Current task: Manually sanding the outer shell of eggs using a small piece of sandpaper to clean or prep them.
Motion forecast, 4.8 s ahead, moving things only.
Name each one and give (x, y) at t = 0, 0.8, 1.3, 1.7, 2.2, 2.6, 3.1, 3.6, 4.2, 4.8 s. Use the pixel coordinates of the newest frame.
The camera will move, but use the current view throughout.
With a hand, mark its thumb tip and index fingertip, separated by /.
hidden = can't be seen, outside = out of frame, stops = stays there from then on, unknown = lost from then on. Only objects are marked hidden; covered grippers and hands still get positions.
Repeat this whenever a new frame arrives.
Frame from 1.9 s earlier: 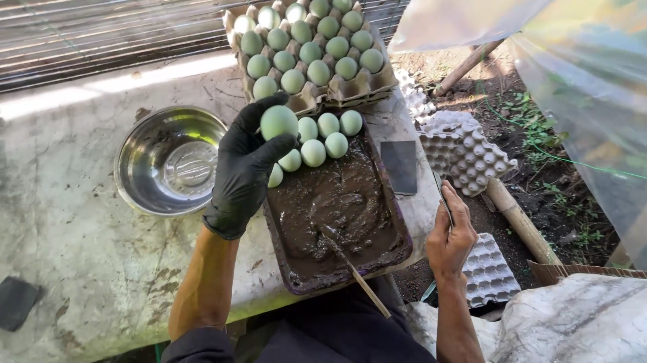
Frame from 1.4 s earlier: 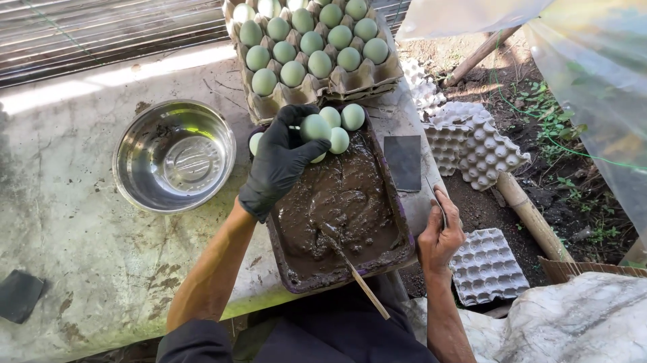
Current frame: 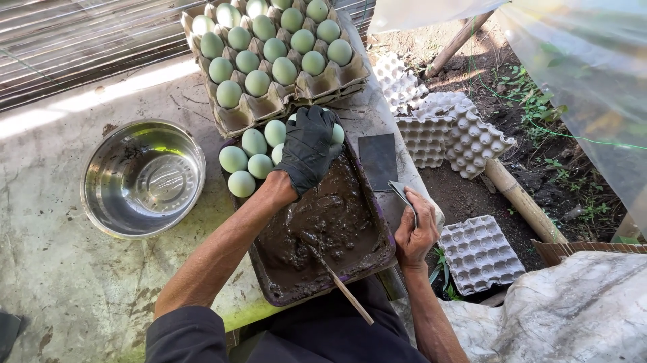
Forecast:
left hand: (340, 150)/(329, 127) (349, 133)/(332, 121) (342, 125)/(328, 118) (262, 57)/(259, 62) (199, 10)/(183, 5) (201, 8)/outside (201, 0)/outside (212, 1)/outside (262, 35)/(266, 20) (265, 42)/(261, 27)

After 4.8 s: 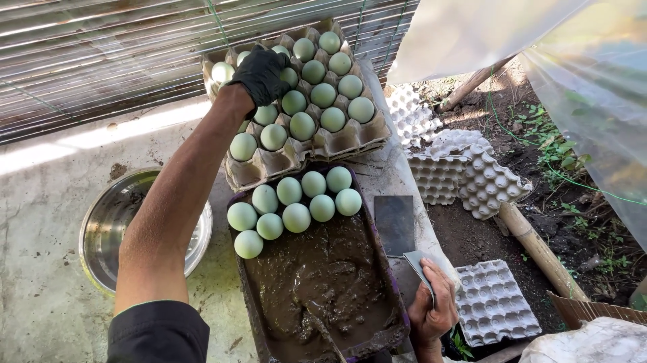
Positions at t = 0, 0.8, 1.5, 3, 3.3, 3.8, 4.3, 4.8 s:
pale green egg: (286, 78) (281, 66) (349, 265) outside outside (385, 356) (384, 360) outside
folded dark gray sandpaper: (420, 272) (423, 268) (435, 273) (402, 309) (411, 298) (421, 291) (406, 304) (410, 310)
left hand: (285, 88)/(282, 73) (267, 68)/(276, 49) (365, 255)/(375, 220) (365, 340)/(403, 286) (364, 338)/(401, 278) (367, 328)/(401, 281) (364, 318)/(410, 280) (363, 324)/(408, 277)
right hand: (426, 280)/(426, 268) (428, 277)/(428, 263) (437, 275)/(434, 267) (386, 344)/(393, 330) (401, 333)/(411, 319) (406, 330)/(420, 306) (382, 328)/(389, 336) outside/(396, 340)

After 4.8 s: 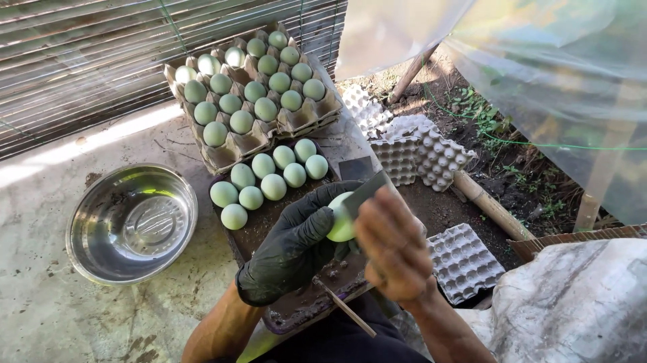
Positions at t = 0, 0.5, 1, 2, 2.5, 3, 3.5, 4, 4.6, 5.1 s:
folded dark gray sandpaper: (368, 204) (376, 189) (385, 184) (366, 188) (361, 195) (363, 198) (367, 198) (372, 191) (358, 190) (367, 188)
left hand: (333, 211)/(362, 180) (351, 233)/(350, 188) (350, 232)/(343, 180) (347, 237)/(345, 185) (346, 234)/(347, 182) (358, 231)/(348, 178) (355, 233)/(348, 176) (350, 237)/(342, 188) (364, 236)/(355, 193) (364, 226)/(353, 183)
right hand: (366, 272)/(361, 226) (385, 221)/(378, 202) (391, 208)/(368, 192) (377, 218)/(370, 196) (375, 230)/(361, 209) (375, 225)/(348, 215) (374, 231)/(348, 218) (384, 224)/(359, 206) (363, 231)/(341, 209) (373, 213)/(353, 195)

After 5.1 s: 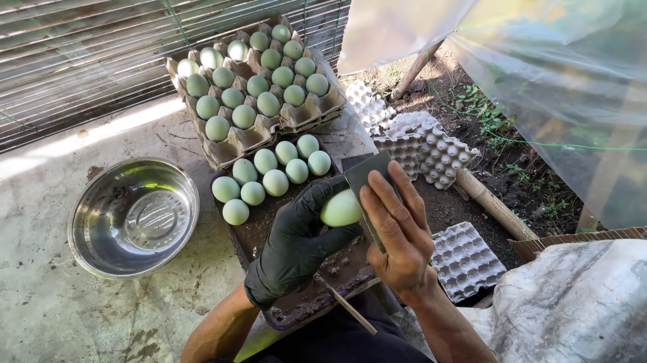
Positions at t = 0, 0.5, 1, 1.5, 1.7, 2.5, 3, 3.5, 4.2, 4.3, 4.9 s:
folded dark gray sandpaper: (370, 186) (374, 179) (371, 180) (366, 181) (366, 173) (372, 194) (351, 198) (371, 189) (357, 205) (372, 185) (381, 191)
left hand: (367, 224)/(356, 180) (355, 219)/(346, 175) (356, 218)/(345, 173) (350, 214)/(338, 171) (351, 219)/(338, 171) (332, 215)/(350, 177) (333, 208)/(348, 170) (336, 194)/(345, 160) (328, 210)/(345, 179) (329, 213)/(346, 181) (345, 210)/(352, 179)
right hand: (376, 211)/(357, 192) (377, 208)/(355, 185) (373, 209)/(350, 187) (367, 214)/(345, 192) (376, 205)/(353, 181) (381, 225)/(379, 208) (365, 242)/(352, 215) (385, 205)/(366, 179) (353, 286)/(346, 227) (382, 214)/(373, 190) (391, 206)/(380, 177)

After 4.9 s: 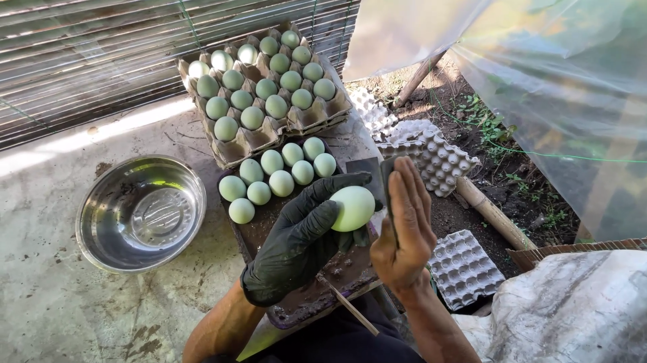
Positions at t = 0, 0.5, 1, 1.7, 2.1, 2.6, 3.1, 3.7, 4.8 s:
folded dark gray sandpaper: (389, 192) (382, 191) (369, 193) (374, 189) (355, 207) (360, 196) (383, 189) stops
left hand: (355, 207)/(361, 179) (345, 189)/(355, 171) (341, 190)/(350, 177) (332, 184)/(344, 176) (345, 176)/(363, 167) (353, 192)/(366, 178) (342, 197)/(356, 196) (350, 183)/(366, 173) (339, 203)/(347, 174)
right hand: (398, 207)/(389, 178) (396, 206)/(382, 181) (360, 231)/(345, 210) (380, 212)/(366, 186) (349, 240)/(330, 232) (362, 211)/(346, 199) (384, 214)/(373, 191) (378, 225)/(368, 201) (383, 222)/(377, 202)

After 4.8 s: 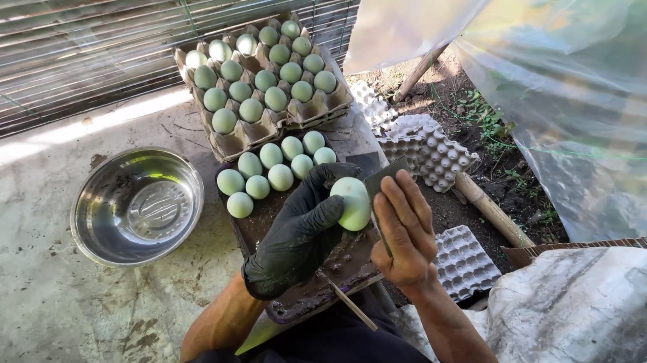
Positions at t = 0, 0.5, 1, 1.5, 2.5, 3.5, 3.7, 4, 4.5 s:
folded dark gray sandpaper: (383, 189) (380, 189) (379, 193) (372, 198) (361, 211) (385, 187) (361, 208) (377, 190) (389, 178)
left hand: (341, 199)/(350, 169) (337, 196)/(348, 168) (340, 186)/(363, 185) (346, 182)/(357, 186) (338, 195)/(358, 182) (336, 194)/(353, 174) (334, 191)/(354, 176) (342, 190)/(352, 178) (341, 188)/(348, 174)
right hand: (386, 218)/(379, 198) (385, 218)/(378, 205) (382, 229)/(369, 210) (367, 232)/(352, 221) (360, 249)/(350, 237) (378, 217)/(381, 204) (347, 232)/(347, 232) (374, 224)/(353, 213) (384, 213)/(368, 194)

